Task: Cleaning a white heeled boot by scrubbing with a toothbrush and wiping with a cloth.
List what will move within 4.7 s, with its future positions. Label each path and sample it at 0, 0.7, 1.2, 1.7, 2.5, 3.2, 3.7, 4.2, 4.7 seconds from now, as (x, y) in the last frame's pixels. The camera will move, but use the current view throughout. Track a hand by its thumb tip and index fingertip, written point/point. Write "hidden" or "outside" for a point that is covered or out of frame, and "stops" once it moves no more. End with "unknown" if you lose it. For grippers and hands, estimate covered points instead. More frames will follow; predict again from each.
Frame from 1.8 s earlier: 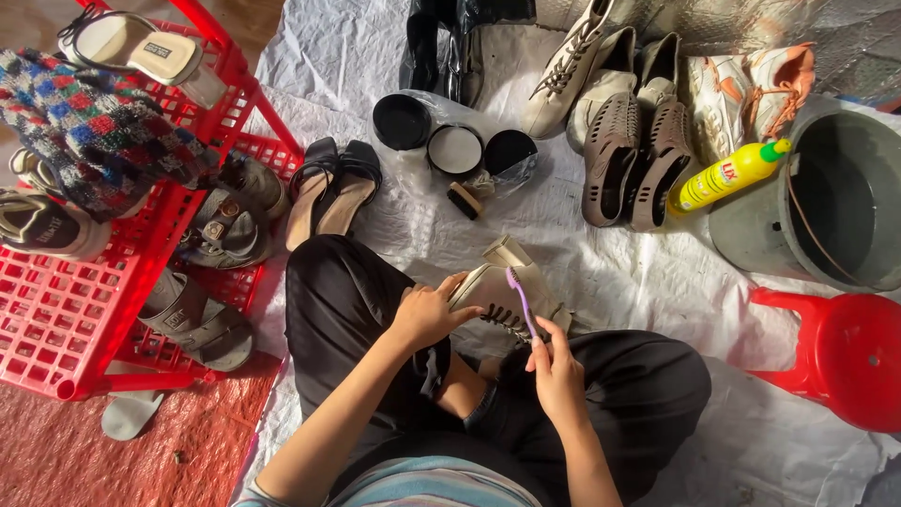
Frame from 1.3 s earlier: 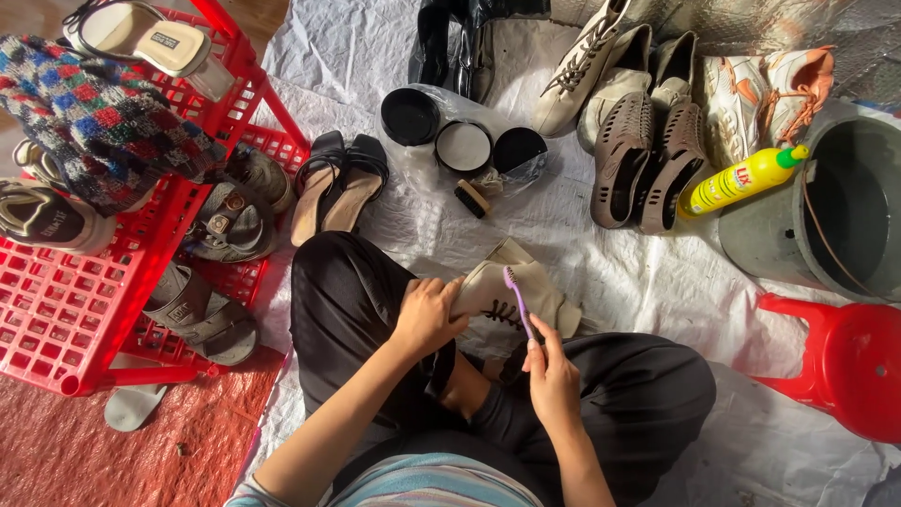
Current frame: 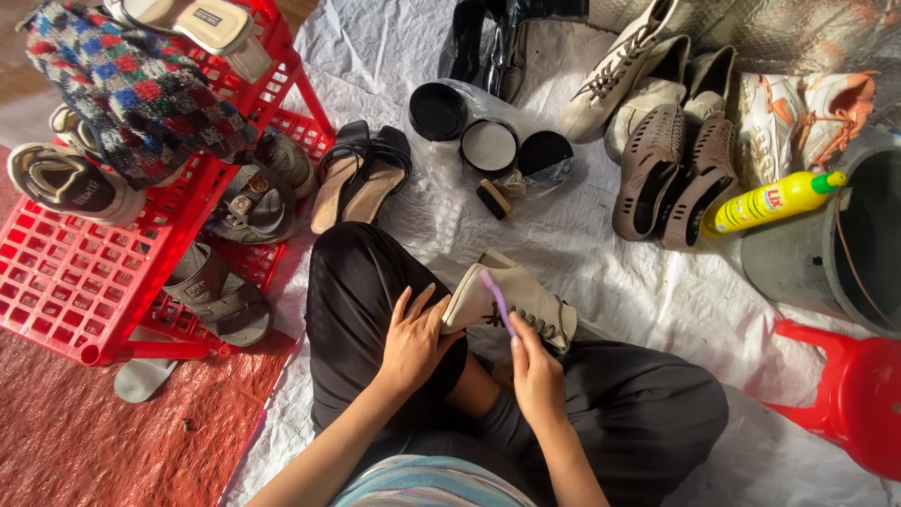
purple toothbrush: (501, 306) (490, 322) (479, 324) (485, 318) (489, 315) (542, 323) stops
left hand: (461, 331)/(448, 297) (462, 330)/(450, 295) (462, 334)/(450, 283) (459, 336)/(445, 289) (458, 338)/(447, 293) (468, 285)/(465, 276) (468, 283)/(464, 278) (475, 275)/(468, 270) (469, 270)/(469, 258)
right hand: (516, 342)/(514, 317) (503, 361)/(501, 343) (497, 363)/(491, 352) (506, 358)/(506, 342) (504, 345)/(506, 336) (546, 361)/(538, 357) stops

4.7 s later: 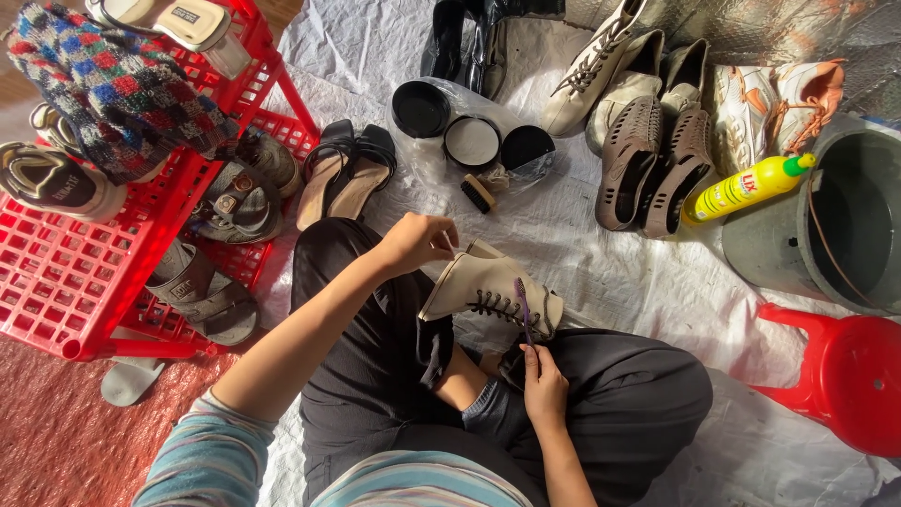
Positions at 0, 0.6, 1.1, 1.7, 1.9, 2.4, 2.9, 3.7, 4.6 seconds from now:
left hand: (453, 261)/(453, 249) (458, 268)/(449, 273) (444, 242)/(446, 241) (458, 258)/(449, 267) (464, 249)/(462, 247) (454, 263)/(452, 267) (462, 253)/(453, 256) (461, 268)/(459, 263) (476, 252)/(466, 252)

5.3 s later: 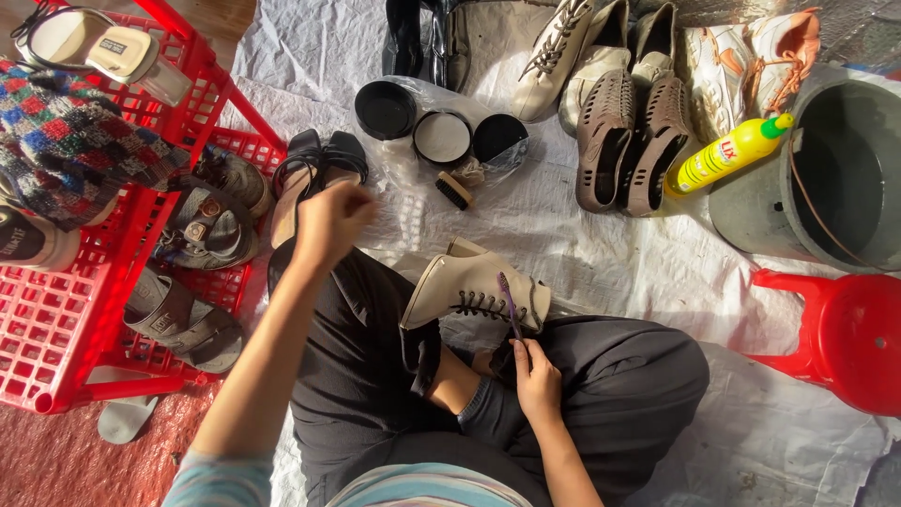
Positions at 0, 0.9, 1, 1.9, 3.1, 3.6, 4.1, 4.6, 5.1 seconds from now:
purple toothbrush: (510, 307) (511, 308) (509, 307) (511, 307) (511, 306) (511, 307) (527, 277) (461, 224) (459, 221)
left hand: (374, 209)/(375, 204) (446, 250)/(436, 255) (450, 252)/(437, 256) (456, 254)/(449, 256) (421, 232)/(414, 228) (443, 264)/(433, 259) (447, 265)/(441, 266) (452, 271)/(437, 265) (449, 275)/(439, 271)
right hand: (519, 345)/(511, 344) (518, 347)/(511, 345) (518, 347)/(510, 345) (519, 346)/(512, 343) (518, 345)/(512, 343) (518, 346)/(512, 346) (508, 314)/(520, 318) (439, 263)/(466, 255) (451, 272)/(465, 251)

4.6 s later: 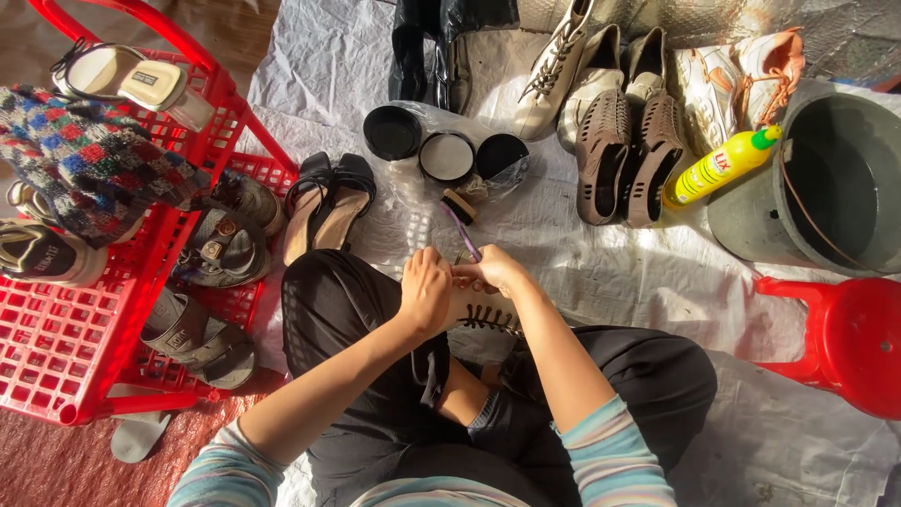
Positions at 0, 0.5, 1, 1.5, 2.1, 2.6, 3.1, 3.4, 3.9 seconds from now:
purple toothbrush: (463, 234) (462, 231) (463, 232) (483, 232) (581, 221) (522, 248) (512, 247) (481, 228) (495, 225)
left hand: (456, 281)/(441, 275) (453, 284)/(443, 280) (450, 281)/(443, 279) (455, 282)/(450, 281) (455, 267)/(444, 268) (453, 271)/(446, 282) (458, 275)/(446, 272) (460, 271)/(448, 272) (459, 276)/(459, 271)
right hand: (443, 272)/(469, 264) (455, 281)/(468, 261) (459, 286)/(472, 267) (464, 285)/(480, 271) (547, 258)/(559, 265) (495, 295)/(514, 300) (489, 286)/(507, 300) (458, 280)/(478, 282) (465, 275)/(481, 273)

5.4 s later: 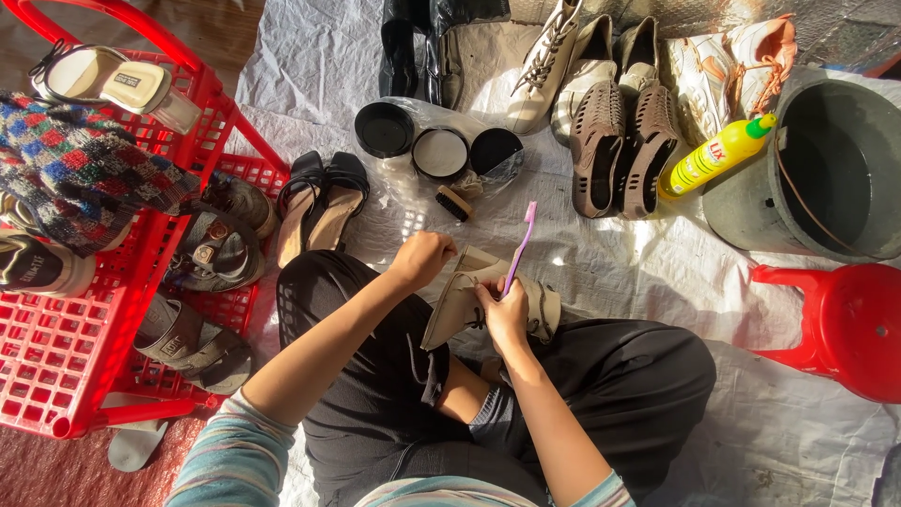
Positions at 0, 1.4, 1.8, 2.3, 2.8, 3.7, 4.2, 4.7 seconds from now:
purple toothbrush: (520, 249) (584, 231) (497, 229) (511, 237) (519, 254) (513, 230) (513, 235) (502, 240)
left hand: (453, 255)/(450, 255) (473, 273)/(463, 268) (472, 272)/(465, 270) (476, 271)/(469, 267) (458, 246)/(455, 244) (468, 285)/(464, 282) (459, 278)/(454, 278) (430, 265)/(427, 265)
right hand: (479, 288)/(498, 292) (542, 279)/(552, 275) (479, 283)/(490, 277) (477, 281)/(496, 283) (477, 286)/(494, 299) (474, 274)/(498, 280) (483, 282)/(502, 283) (473, 285)/(495, 292)

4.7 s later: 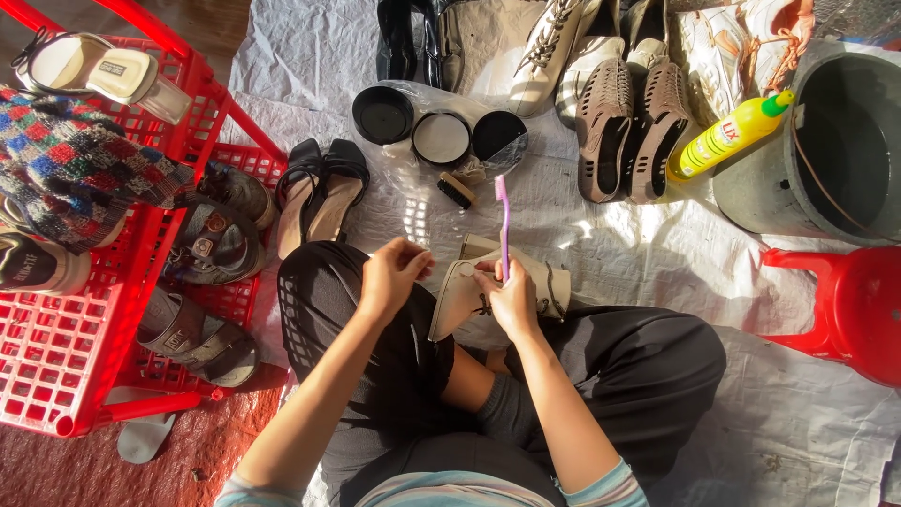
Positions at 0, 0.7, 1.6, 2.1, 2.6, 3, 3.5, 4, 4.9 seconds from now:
white lace-up heeled boot: (491, 287) (491, 287) (502, 202) (499, 187) (499, 186) (493, 183) (506, 211) (534, 267) (486, 294)
purple toothbrush: (504, 228) (708, 247) (576, 262) (581, 235) (574, 231) (597, 230) (780, 306) (696, 218) (483, 287)
left hand: (431, 256)/(427, 256) (413, 327)/(393, 285) (489, 262)/(485, 234) (493, 266)/(477, 231) (494, 265)/(480, 225) (489, 259)/(476, 227) (504, 286)/(491, 260) (506, 314)/(501, 290) (456, 279)/(462, 281)
right hand: (475, 275)/(498, 282) (655, 273)/(663, 290) (512, 314)/(542, 312) (516, 292)/(550, 295) (516, 289)/(548, 293) (530, 275)/(556, 283) (695, 308)/(723, 324) (606, 261)/(654, 285) (452, 333)/(457, 329)

